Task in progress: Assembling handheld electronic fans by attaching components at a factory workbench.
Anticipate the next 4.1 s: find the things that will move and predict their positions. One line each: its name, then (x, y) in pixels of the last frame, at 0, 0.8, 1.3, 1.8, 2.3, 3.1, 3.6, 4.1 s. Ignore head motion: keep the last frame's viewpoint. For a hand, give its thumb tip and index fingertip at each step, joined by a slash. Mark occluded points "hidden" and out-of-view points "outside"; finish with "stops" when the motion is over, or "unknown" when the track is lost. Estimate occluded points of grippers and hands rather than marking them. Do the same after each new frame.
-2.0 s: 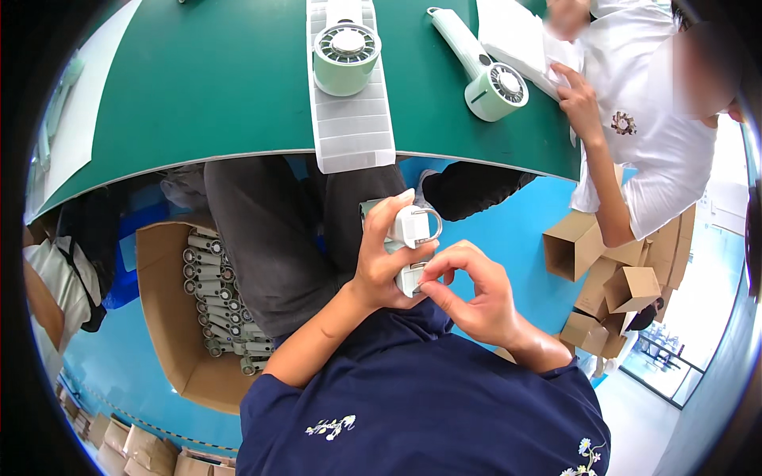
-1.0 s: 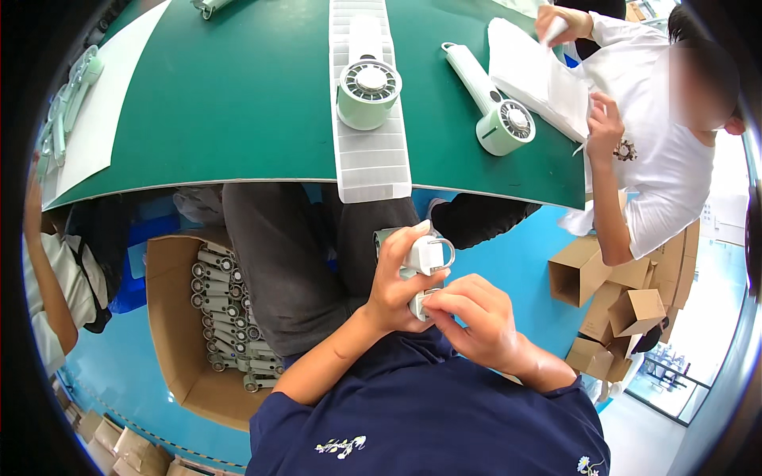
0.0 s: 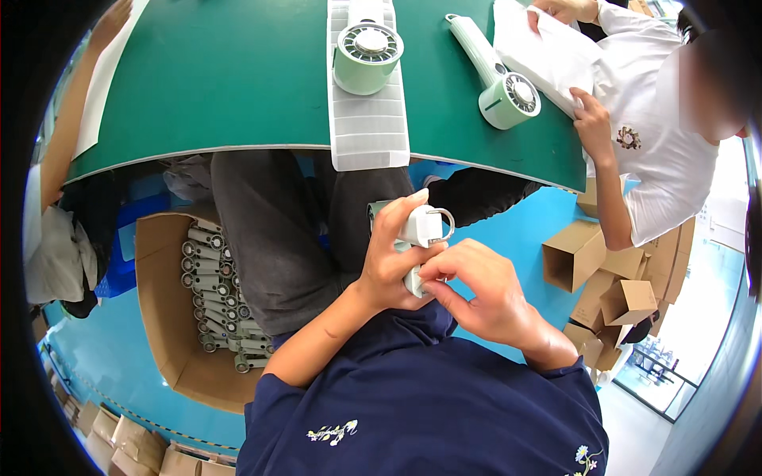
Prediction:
mint green handheld fan: (411, 223) (411, 226) (413, 228) (413, 246) (191, 40) outside outside outside
mint green handheld fan: (416, 281) (416, 283) (417, 282) (424, 274) (205, 150) outside outside outside
left hand: (444, 274)/(442, 245) (442, 274)/(444, 248) (442, 274)/(444, 250) (448, 279)/(439, 263) (241, 129)/(223, 94) outside outside (224, 312)/(226, 310)
right hand: (431, 285)/(431, 274) (428, 284)/(430, 278) (424, 282)/(444, 248) (428, 268)/(431, 218) (422, 135)/(423, 125) (411, 138)/(412, 128) (417, 132)/(414, 123) (451, 113)/(462, 95)

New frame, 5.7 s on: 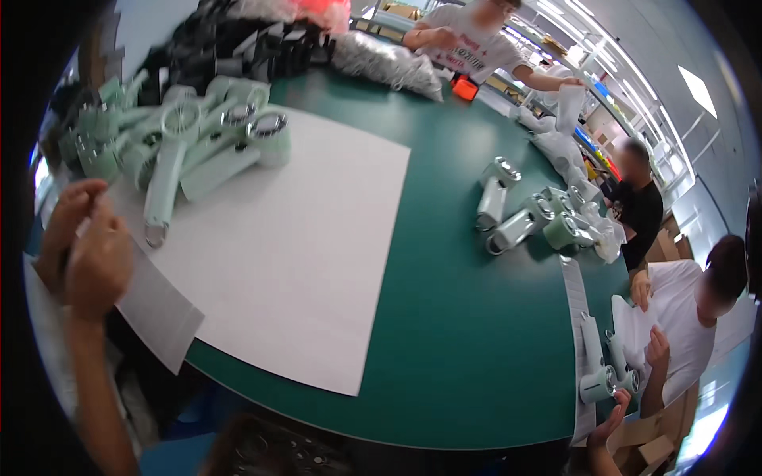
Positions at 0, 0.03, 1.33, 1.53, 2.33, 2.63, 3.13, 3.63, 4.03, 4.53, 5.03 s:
mint green handheld fan: hidden hidden (604, 471) (603, 453) (581, 458) (582, 456) (570, 462) (556, 473) (565, 460) (568, 447) (563, 449)
left hand: (318, 399)/(320, 398) (314, 402)/(318, 401) outside outside outside outside outside/(576, 469) outside outside/(578, 467) outside/(579, 457) outside/(574, 457)
right hand: (618, 406)/(612, 395) (618, 405)/(612, 393) outside/(611, 467) (629, 455)/(608, 450) (595, 457)/(583, 441) (600, 452)/(589, 431) (584, 462)/(584, 439) (569, 439)/(582, 424) (560, 442)/(572, 422) (563, 436)/(573, 421) (564, 435)/(575, 425)

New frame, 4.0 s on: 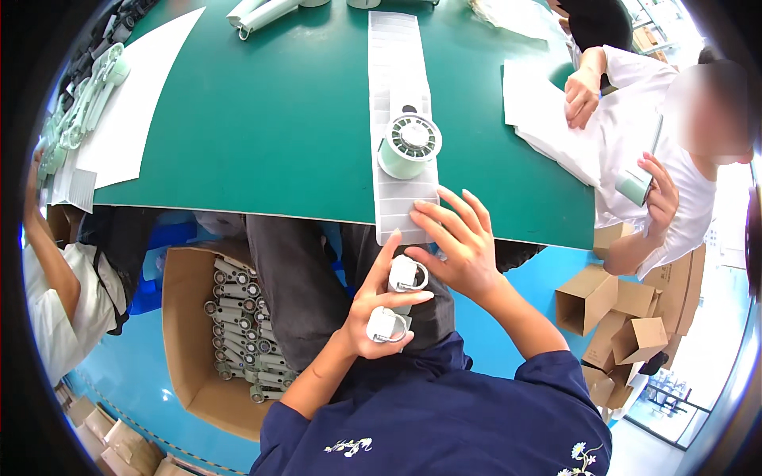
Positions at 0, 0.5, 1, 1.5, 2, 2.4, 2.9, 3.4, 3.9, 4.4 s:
mint green handheld fan: (405, 276) (408, 255) (410, 258) (413, 258) (413, 255) (424, 285) stops
mint green handheld fan: (385, 324) (385, 302) (391, 304) (392, 305) (392, 301) (418, 335) (422, 332) stops
left hand: (406, 337)/(427, 295) (405, 316)/(429, 279) (409, 318)/(432, 278) (410, 316)/(433, 278) (410, 318)/(435, 277) (437, 336)/(454, 305) (440, 335)/(454, 304) stops
right hand: (414, 248)/(419, 216) (423, 240)/(425, 217) (422, 238)/(427, 224) (429, 244)/(429, 232) (443, 246)/(446, 239) (466, 289)/(463, 281) (450, 292)/(449, 285) stops

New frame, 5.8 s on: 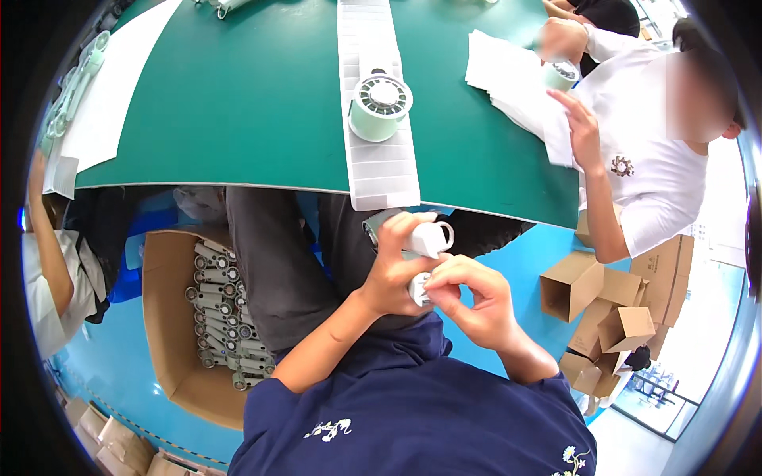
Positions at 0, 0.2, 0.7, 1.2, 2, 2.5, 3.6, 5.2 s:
mint green handheld fan: (413, 234) (414, 235) (415, 238) (416, 235) (415, 231) (387, 258) outside hidden
mint green handheld fan: (421, 289) (422, 289) (424, 289) (425, 285) (426, 284) (389, 308) outside hidden
left hand: (442, 282)/(445, 253) (445, 284)/(447, 256) (446, 290)/(450, 256) (446, 286)/(450, 254) (444, 282)/(444, 258) (418, 308)/(410, 287) outside (283, 324)/(276, 341)
right hand: (436, 291)/(435, 284) (436, 290)/(435, 284) (435, 297)/(437, 289) (432, 294)/(431, 286) (424, 290)/(449, 256) (402, 298)/(420, 277) (400, 211)/(421, 193) (207, 135)/(167, 100)

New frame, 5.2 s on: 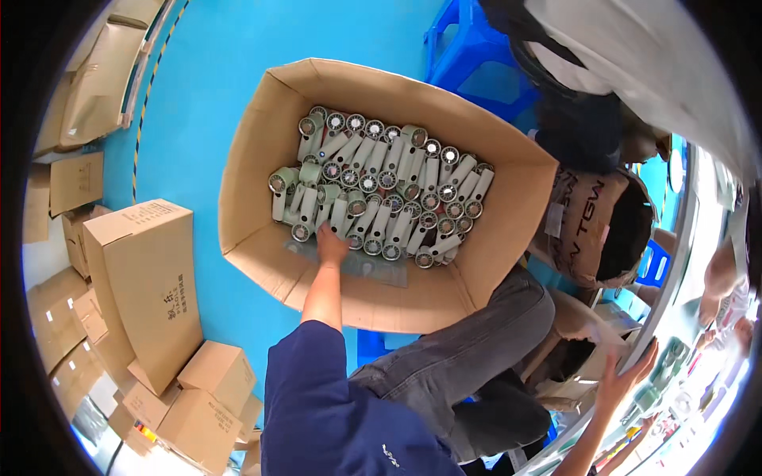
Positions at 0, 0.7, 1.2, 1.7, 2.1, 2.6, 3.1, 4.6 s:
mint green handheld fan: (324, 208) (345, 217) (353, 202) (523, 371) (498, 473) outside (488, 455) (501, 451)
mint green handheld fan: (339, 214) (333, 211) (339, 213) (474, 375) (461, 460) (448, 459) (442, 466) (485, 467)
left hand: (350, 239)/(327, 222) (349, 225)/(336, 214) (359, 216)/(348, 208) (509, 359)/(511, 334) (490, 450)/(478, 440) (434, 466)/(449, 462) (441, 463)/(462, 464) (469, 470)/(493, 472)
right hand: (616, 351)/(656, 340) (607, 367)/(654, 363) (613, 357)/(655, 349) (464, 410)/(507, 404) outside outside (507, 467)/(502, 459) (509, 475)/outside

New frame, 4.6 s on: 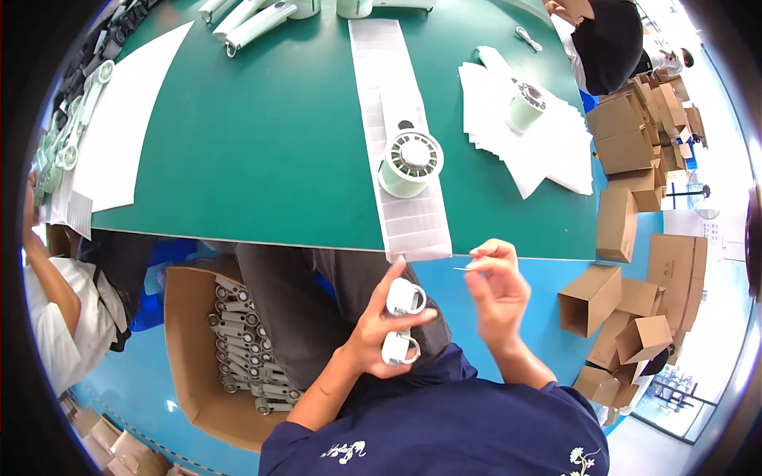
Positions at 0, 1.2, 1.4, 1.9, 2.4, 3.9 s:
mint green handheld fan: (405, 297) (401, 316) (403, 316) (404, 316) (404, 316) (411, 314)
mint green handheld fan: (398, 347) (423, 361) stops
left hand: (418, 353)/(436, 316) (432, 356)/(436, 335) (431, 356)/(436, 336) (432, 353)/(436, 338) (434, 352)/(436, 337) (442, 350)/(445, 326)
right hand: (460, 280)/(466, 272) (421, 330)/(423, 323) (422, 330)/(424, 322) (425, 327)/(424, 321) (422, 326)/(426, 318) (427, 365)/(427, 361)

